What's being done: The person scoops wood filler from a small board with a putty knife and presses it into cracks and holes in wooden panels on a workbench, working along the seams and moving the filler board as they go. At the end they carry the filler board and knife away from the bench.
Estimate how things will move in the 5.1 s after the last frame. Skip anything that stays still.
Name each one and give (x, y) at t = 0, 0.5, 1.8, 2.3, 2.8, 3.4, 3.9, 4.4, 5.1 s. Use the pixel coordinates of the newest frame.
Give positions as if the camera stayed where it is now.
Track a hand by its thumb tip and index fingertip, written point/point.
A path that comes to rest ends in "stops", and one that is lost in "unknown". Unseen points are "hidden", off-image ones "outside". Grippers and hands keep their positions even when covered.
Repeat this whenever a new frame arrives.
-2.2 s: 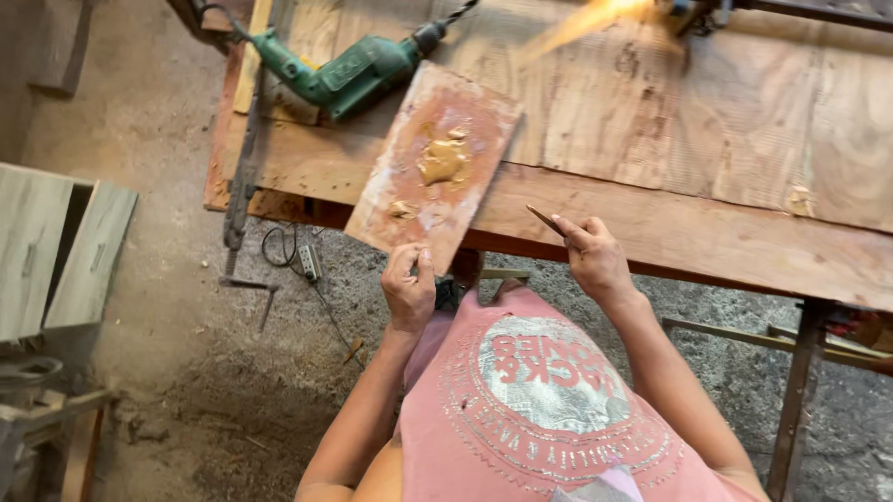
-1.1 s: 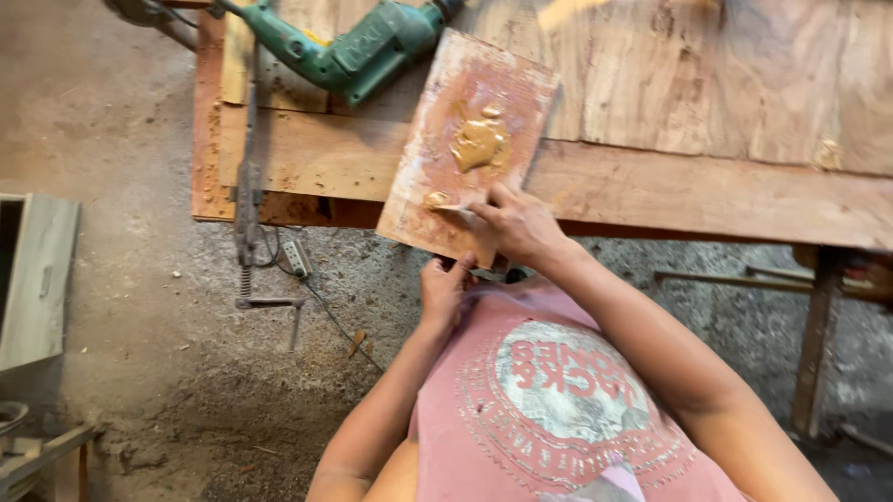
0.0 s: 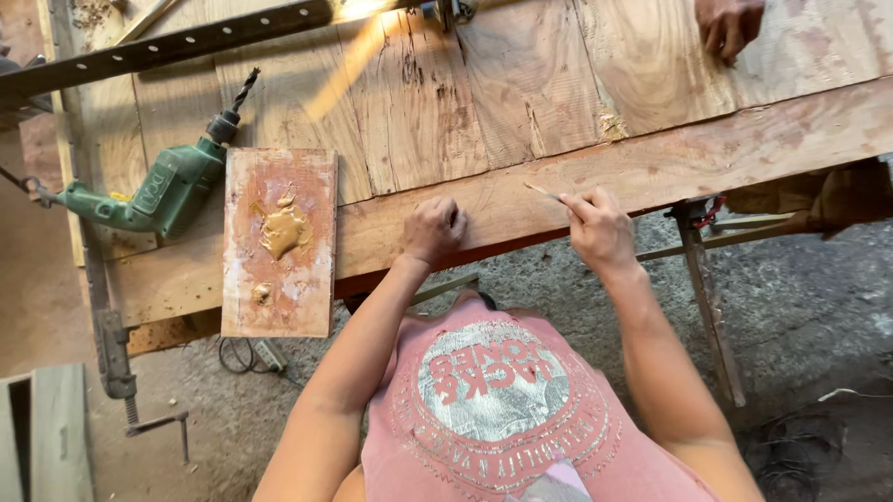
putty knife: (561, 201) (543, 178) (532, 196) (519, 194) (536, 202) (543, 191) (527, 192) (545, 194) (507, 199)
right hand: (569, 208)/(562, 196) (555, 183)/(541, 174) (521, 206)/(534, 194) (509, 206)/(522, 191) (530, 208)/(533, 190) (534, 207)/(544, 189) (519, 205)/(532, 188) (532, 204)/(537, 185) (490, 209)/(507, 190)

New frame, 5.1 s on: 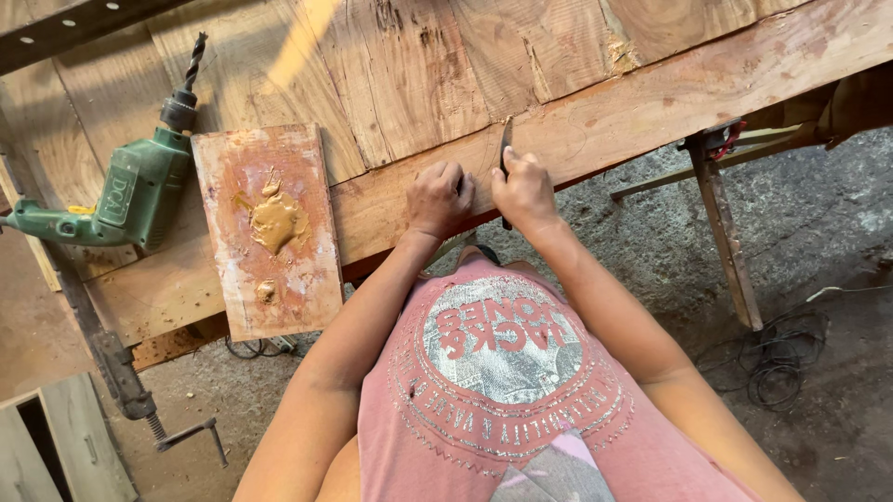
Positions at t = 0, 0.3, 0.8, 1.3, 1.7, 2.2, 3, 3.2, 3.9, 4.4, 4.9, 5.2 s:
putty knife: (505, 151) (524, 144) (510, 148) (557, 141) (590, 130) (574, 118) (572, 118) (596, 111) (579, 132) (583, 125) (578, 110) (580, 104)
right hand: (489, 163)/(503, 140) (512, 159)/(518, 138) (511, 160)/(513, 138) (538, 153)/(543, 132) (599, 142)/(589, 119) (585, 120)/(571, 108) (586, 121)/(570, 112) (610, 121)/(592, 109) (586, 143)/(579, 125) (588, 137)/(585, 126) (584, 111)/(579, 98) (587, 102)/(580, 92)

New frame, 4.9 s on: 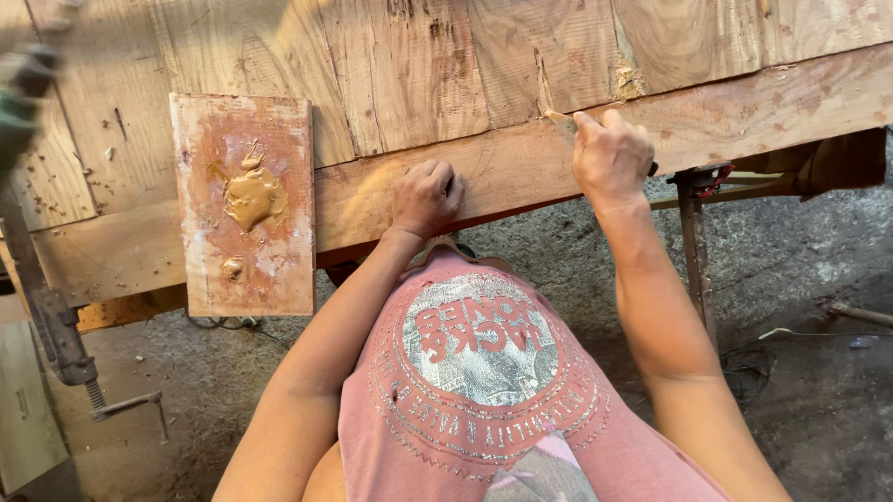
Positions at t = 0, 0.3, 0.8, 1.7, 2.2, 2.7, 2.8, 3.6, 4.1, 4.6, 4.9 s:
putty knife: (576, 127) (579, 121) (574, 125) (571, 114) (555, 111) (571, 156) (568, 157) (551, 98) (582, 115) (576, 159) (529, 137)
left hand: (461, 176)/(446, 184) (462, 177)/(449, 184) (462, 178)/(449, 186) (462, 172)/(448, 180) (444, 160)/(438, 166) (487, 123)/(510, 92) (490, 118)/(515, 92) (469, 171)/(468, 162) (467, 164)/(463, 152) (508, 116)/(508, 113) (478, 132)/(470, 135)
right hand: (582, 129)/(579, 114) (586, 121)/(581, 109) (579, 125)/(578, 118) (577, 107)/(573, 102) (553, 107)/(554, 108) (573, 167)/(577, 146) (571, 169)/(575, 147) (557, 95)/(553, 98) (589, 119)/(586, 110) (587, 171)/(583, 156) (544, 142)/(541, 133)

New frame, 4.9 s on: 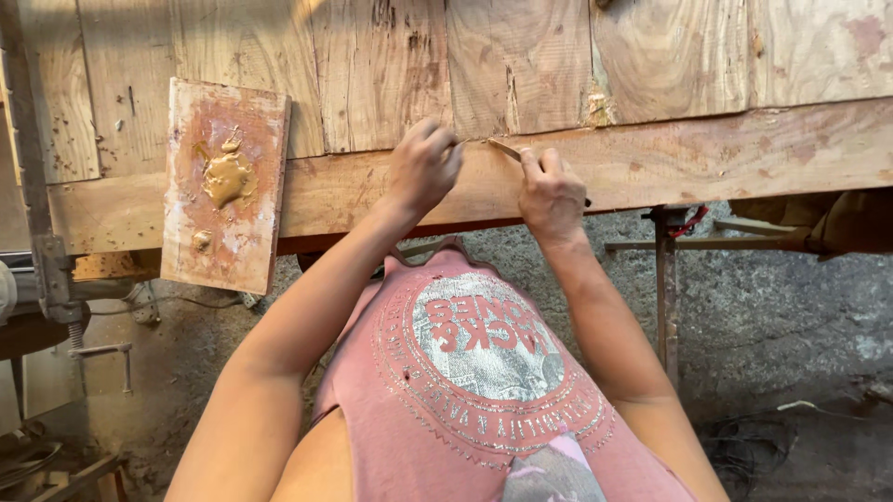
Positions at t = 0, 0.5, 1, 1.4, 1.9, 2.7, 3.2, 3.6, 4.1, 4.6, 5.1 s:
small wooden board with filler: (225, 185) (225, 185) (225, 185) (221, 184) outside (75, 284) (96, 283) (8, 306) outside outside outside
putty knife: (519, 156) (526, 174) (473, 176) (445, 210) (419, 187) (294, 251) (277, 258) (344, 195) (320, 177) (313, 179) (334, 185)
left hand: (461, 144)/(454, 146) (311, 281)/(310, 283) (257, 308)/(240, 316) (295, 244)/(302, 226) (82, 402)/(71, 400) (221, 336)/(226, 314) (241, 337)/(248, 318) (173, 378)/(168, 354) (104, 384)/(103, 359) (63, 324)/(70, 296) (44, 307)/(56, 278)
right hand: (533, 162)/(532, 153) (539, 184)/(534, 166) (484, 182)/(479, 170) (459, 218)/(452, 203) (431, 199)/(427, 182) (315, 253)/(291, 246) (299, 260)/(275, 251) (363, 204)/(352, 193) (342, 190)/(325, 176) (331, 196)/(316, 180) (347, 197)/(345, 189)

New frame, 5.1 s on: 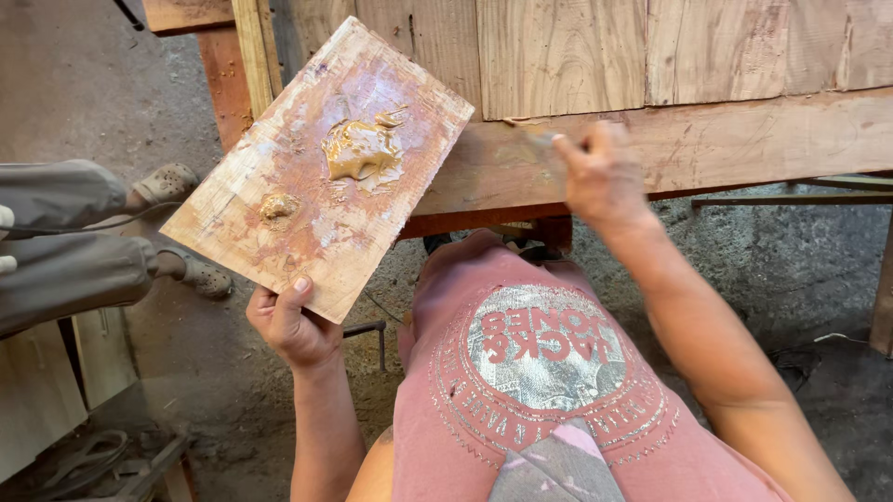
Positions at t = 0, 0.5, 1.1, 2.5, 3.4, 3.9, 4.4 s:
small wooden board with filler: (322, 170) (329, 172) (329, 161) (342, 151) stops
putty knife: (547, 141) (602, 149) (548, 153) (590, 137) (520, 147) (511, 151) (510, 164)
left hand: (301, 284)/(294, 251) (303, 277)/(300, 248) (298, 267)/(295, 237) (320, 255)/(316, 231) stops
right hand: (568, 154)/(557, 145) (608, 175)/(607, 150) (556, 180)/(550, 151) (614, 146)/(600, 137) (526, 183)/(529, 151) (506, 190)/(511, 153) (536, 194)/(530, 161)

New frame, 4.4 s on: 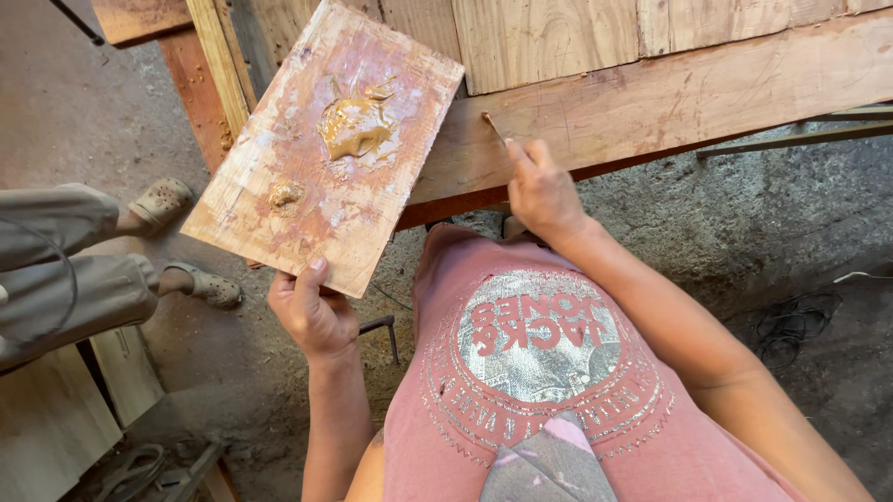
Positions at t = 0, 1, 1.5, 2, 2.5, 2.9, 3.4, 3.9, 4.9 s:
small wooden board with filler: (326, 149) (323, 146) (319, 146) (318, 147) (317, 147) (314, 146) (314, 145) (317, 147) (348, 140)
putty knife: (502, 139) (597, 108) (614, 85) (624, 90) (609, 95) (597, 114) (584, 111) (630, 98) (613, 98)
left hand: (318, 264)/(309, 238) (314, 258)/(307, 236) (310, 256)/(301, 236) (310, 261)/(302, 235) (305, 260)/(297, 235) (300, 258)/(290, 231) (299, 254)/(284, 228) (302, 256)/(291, 229) (311, 250)/(306, 214)
right hand: (533, 167)/(523, 134) (615, 130)/(604, 101) (641, 94)/(619, 85) (635, 99)/(617, 92) (615, 114)/(609, 96) (609, 132)/(608, 112) (582, 131)/(590, 111) (616, 115)/(619, 102) (604, 117)/(609, 99)

